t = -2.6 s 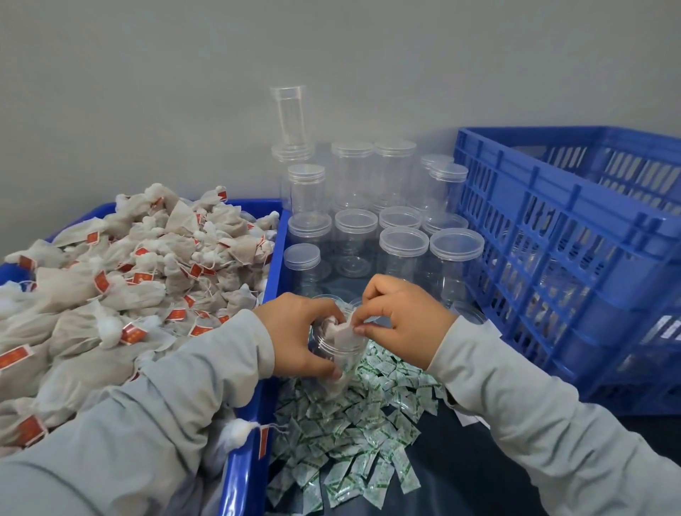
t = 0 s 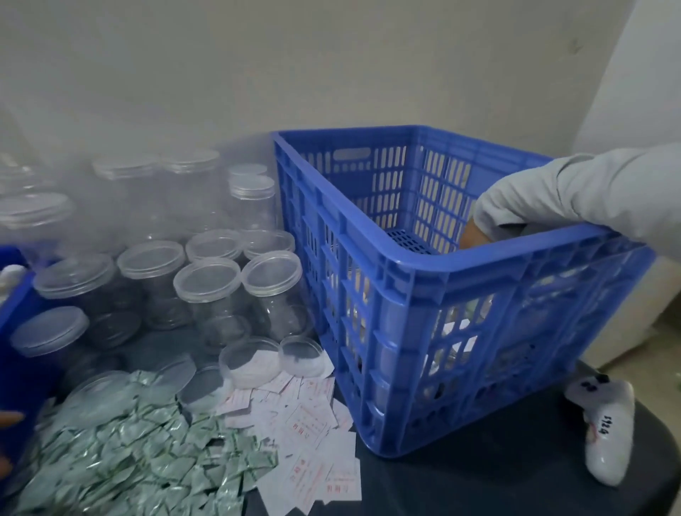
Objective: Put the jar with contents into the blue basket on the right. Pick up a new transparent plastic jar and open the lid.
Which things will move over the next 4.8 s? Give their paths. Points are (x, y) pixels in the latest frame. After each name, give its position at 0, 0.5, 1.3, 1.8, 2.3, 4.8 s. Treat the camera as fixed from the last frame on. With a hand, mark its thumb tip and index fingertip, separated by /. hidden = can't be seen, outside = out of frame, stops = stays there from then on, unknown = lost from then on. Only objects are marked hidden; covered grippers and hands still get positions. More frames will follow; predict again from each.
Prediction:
clear plastic jar: (255, 212) (255, 212) (255, 212) (248, 213) (246, 200) (100, 490)
clear plastic screw lid: (252, 186) (252, 186) (252, 186) (238, 189) (224, 175) (15, 487)

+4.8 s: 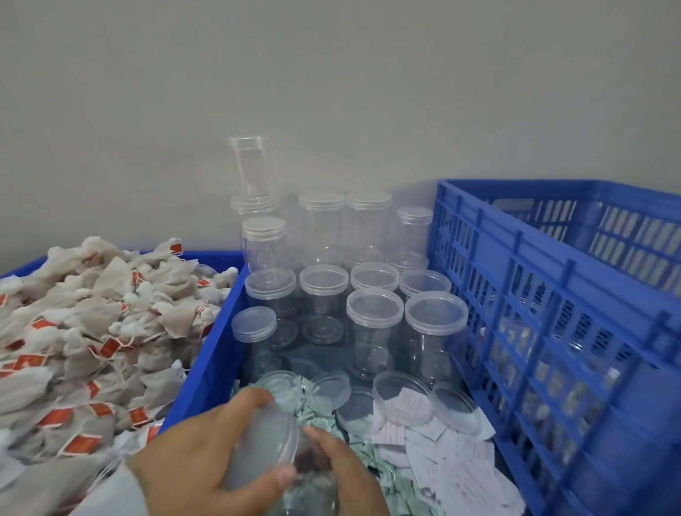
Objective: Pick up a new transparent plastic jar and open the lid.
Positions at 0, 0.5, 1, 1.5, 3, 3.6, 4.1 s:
clear plastic jar: (305, 479) (317, 471) (306, 474) (320, 475) (315, 471) (312, 464) (332, 439)
clear plastic screw lid: (262, 449) (275, 435) (277, 421) (291, 403) (275, 428) (277, 420) (266, 401)
left hand: (298, 487)/(284, 387) outside/(315, 376) (279, 493)/(292, 380) (276, 469)/(288, 335) (263, 505)/(300, 395) (284, 455)/(279, 414) (277, 482)/(267, 371)
right hand: outside/(269, 460) (279, 513)/(307, 413) outside/(295, 420) outside/(292, 449) outside/(302, 424) (275, 505)/(315, 389) outside/(299, 419)

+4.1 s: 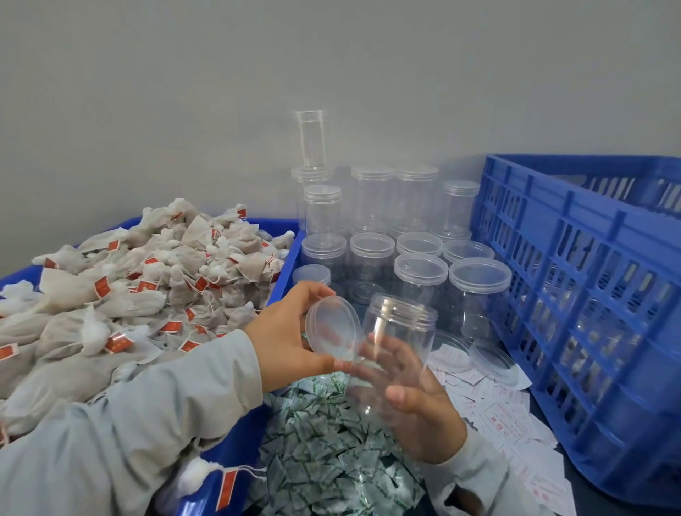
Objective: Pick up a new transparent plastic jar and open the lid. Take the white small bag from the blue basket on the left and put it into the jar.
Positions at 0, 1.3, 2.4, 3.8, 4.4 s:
clear plastic jar: (390, 355) (394, 353) (348, 375) (357, 371) (352, 368)
small white bag with red tag: hidden hidden hidden (345, 320) (338, 357)
left hand: (352, 372)/(339, 297) (325, 321)/(332, 298) (248, 313)/(244, 304) (335, 316)/(338, 304) (345, 340)/(349, 331)
right hand: (380, 406)/(361, 341) (368, 373)/(382, 344) (315, 433)/(345, 358) (327, 403)/(361, 339) (326, 407)/(361, 339)

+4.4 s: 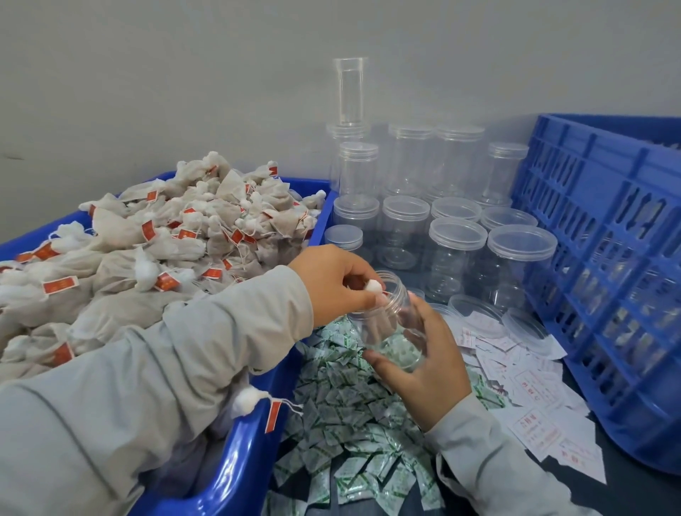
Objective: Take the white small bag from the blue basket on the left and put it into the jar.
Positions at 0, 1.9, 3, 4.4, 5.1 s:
small white bag with red tag: (376, 311) (394, 328) (390, 332) (385, 338) (388, 339)
small white bag with red tag: hidden hidden (259, 240) (305, 282) (372, 291)
left hand: (384, 294)/(387, 286) (264, 285)/(269, 277) (246, 235)/(262, 211) (322, 274)/(317, 266) (362, 286)/(372, 288)
right hand: (361, 358)/(400, 295) (365, 354)/(404, 303) (359, 360)/(399, 302) (355, 366)/(388, 306) (356, 363)/(390, 302)

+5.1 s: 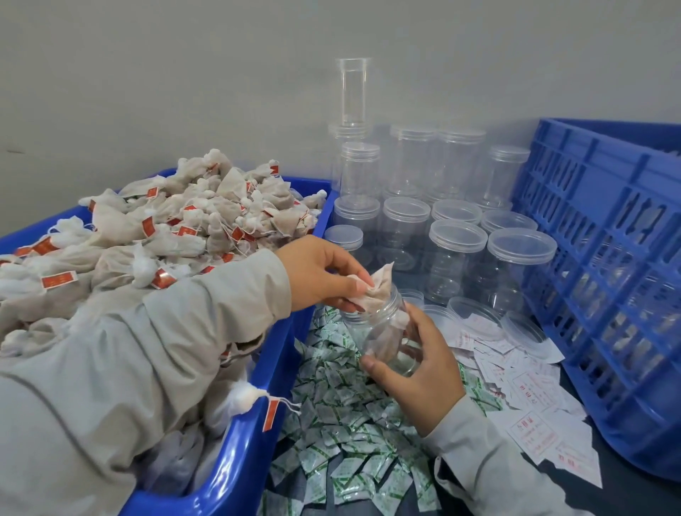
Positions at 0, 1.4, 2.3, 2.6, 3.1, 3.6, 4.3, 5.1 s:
clear plastic jar: (382, 332) (390, 319) (379, 325) stops
small white bag with red tag: (371, 291) (393, 326) (385, 332) stops
small white bag with red tag: hidden hidden hidden hidden hidden hidden (279, 227) (371, 311)
left hand: (361, 287)/(372, 288) (286, 231)/(296, 234) (278, 298)/(267, 288) (276, 262)/(274, 261) (263, 258)/(276, 263) (293, 255)/(287, 244) (260, 211)/(281, 195) (354, 297)/(373, 301)
right hand: (355, 363)/(390, 303) (363, 357)/(405, 300) (357, 366)/(391, 304) (355, 368)/(390, 305) (353, 369)/(389, 306) stops

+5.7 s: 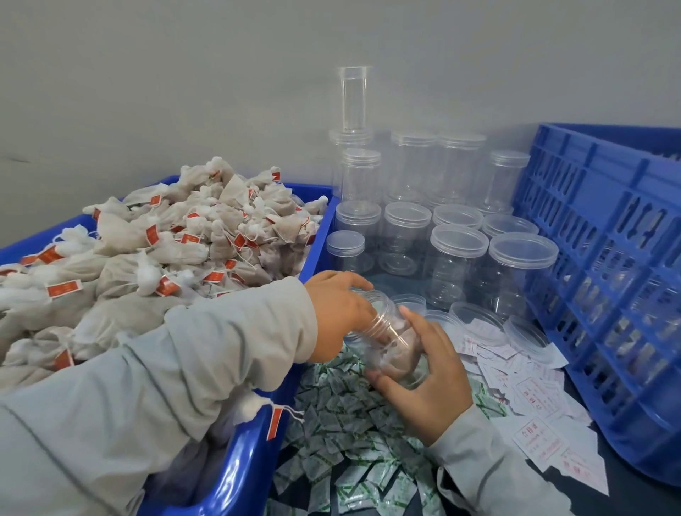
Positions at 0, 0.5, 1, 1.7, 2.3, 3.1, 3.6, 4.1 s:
clear plastic jar: (385, 339) (393, 327) (388, 331) (385, 331) (382, 333) (382, 336) (383, 339) (397, 338)
small white bag with red tag: hidden hidden hidden hidden hidden (361, 297) (379, 315) (398, 326)
left hand: (333, 324)/(385, 327) (257, 275)/(251, 258) (253, 280)/(240, 277) (252, 241)/(269, 244) (257, 274)/(253, 269) (354, 286)/(361, 278) (352, 305)/(364, 311) (357, 313)/(405, 319)
right hand: (363, 373)/(396, 307) (366, 367)/(403, 307) (362, 369)/(401, 310) (360, 371)/(398, 310) (358, 374)/(394, 316) (359, 376)/(390, 313) (371, 374)/(383, 314) (380, 378)/(396, 319)

